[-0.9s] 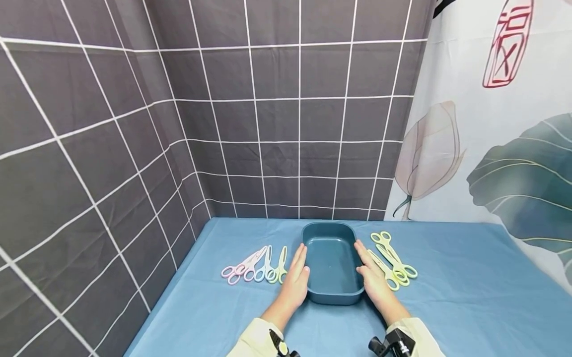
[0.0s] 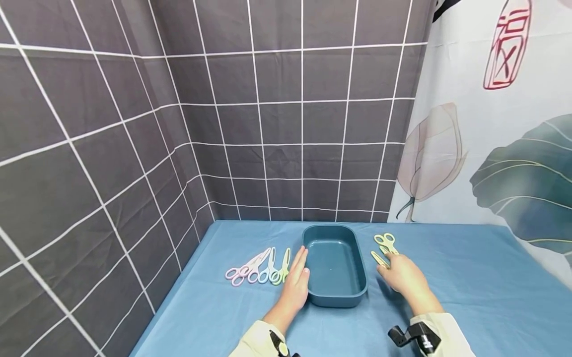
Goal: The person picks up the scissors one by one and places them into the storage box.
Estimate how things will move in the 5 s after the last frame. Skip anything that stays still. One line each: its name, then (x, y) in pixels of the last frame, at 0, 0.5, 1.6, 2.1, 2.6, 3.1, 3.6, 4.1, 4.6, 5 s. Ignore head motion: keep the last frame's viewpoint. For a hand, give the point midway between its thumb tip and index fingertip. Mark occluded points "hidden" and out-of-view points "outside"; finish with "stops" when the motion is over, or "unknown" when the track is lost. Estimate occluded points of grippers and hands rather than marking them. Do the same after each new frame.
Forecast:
yellow plastic scissors: (381, 262) (381, 265) (381, 279) (383, 282) (381, 278) (379, 252) (371, 246) (345, 266) (337, 282) (337, 284)
right hand: (386, 262) (394, 279) (394, 282) (394, 284) (387, 279) (384, 251) (373, 244) (346, 262) (336, 275) (336, 279)

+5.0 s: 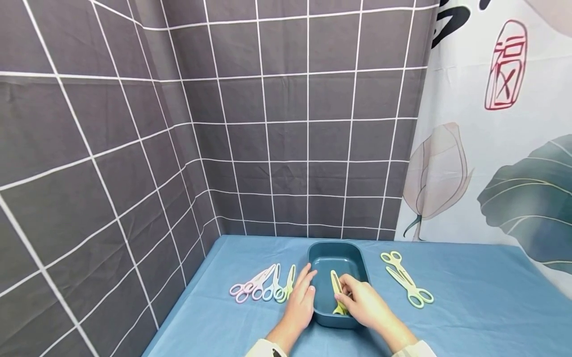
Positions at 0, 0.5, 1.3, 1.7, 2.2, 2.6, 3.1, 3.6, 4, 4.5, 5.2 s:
yellow plastic scissors: (339, 295) (341, 295) (342, 294) (344, 294) (344, 294) (344, 311) (343, 311) (343, 312) (347, 311) (351, 302) (351, 302)
right hand: (341, 296) (343, 296) (345, 294) (349, 293) (353, 296) (352, 297) (354, 298) (354, 297) (348, 291) (352, 279) (371, 265)

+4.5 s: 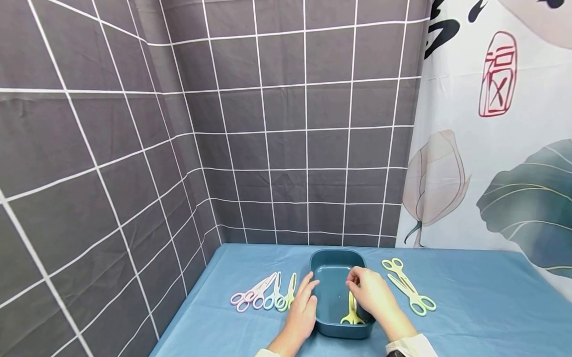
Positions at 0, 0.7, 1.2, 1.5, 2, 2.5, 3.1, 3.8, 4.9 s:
light green plastic scissors: (412, 295) (412, 295) (412, 295) (412, 295) (428, 302) (408, 296) (388, 287) (383, 311) (375, 268)
right hand: (353, 285) (372, 271) (389, 282) (392, 291) (399, 292) (404, 289) (400, 293) (389, 298) (380, 256)

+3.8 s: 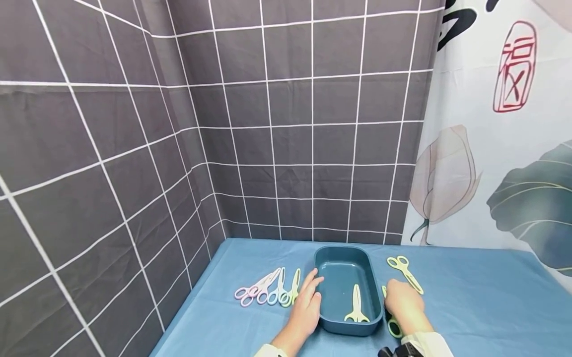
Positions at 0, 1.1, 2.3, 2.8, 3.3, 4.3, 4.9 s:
light green plastic scissors: (390, 312) (382, 269) (331, 300) (334, 300) (338, 305) (331, 307) (333, 306)
right hand: (394, 297) (386, 255) (330, 290) (336, 294) (343, 302) (338, 303) (337, 288)

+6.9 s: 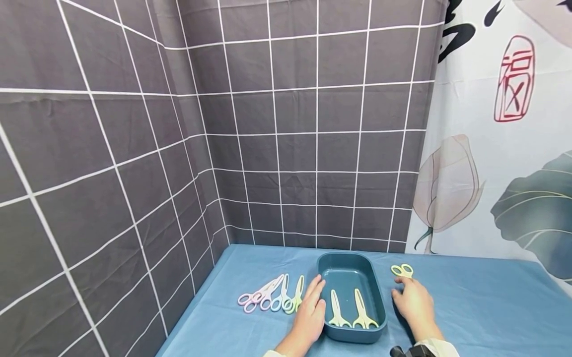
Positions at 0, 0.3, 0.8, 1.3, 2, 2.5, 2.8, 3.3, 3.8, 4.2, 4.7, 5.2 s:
yellow plastic scissors: (405, 276) (405, 276) (407, 281) (405, 279) (404, 277) (396, 258) (391, 252) (369, 258) (357, 270) (359, 289) (363, 289) (362, 295)
right hand: (401, 288) (406, 293) (416, 296) (417, 296) (419, 291) (408, 277) (402, 270) (386, 271) (378, 278) (376, 277) (378, 268) (368, 270)

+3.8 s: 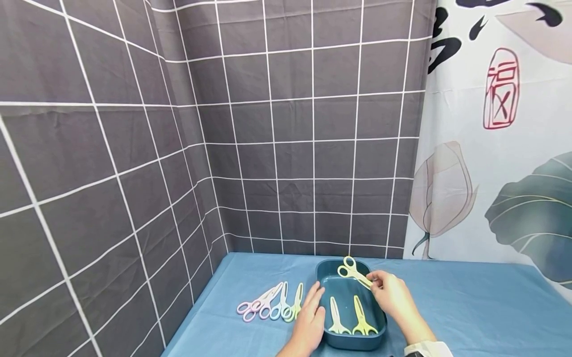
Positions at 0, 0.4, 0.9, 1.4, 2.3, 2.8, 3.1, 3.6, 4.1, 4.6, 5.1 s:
yellow plastic scissors: (356, 275) (358, 294) (362, 294) (361, 300) (356, 314) (354, 318) (352, 324) (347, 319) stops
right hand: (376, 283) (375, 282) (376, 273) (367, 275) (356, 295) (355, 307) (354, 313) (356, 319) (356, 280) (376, 298) (376, 302)

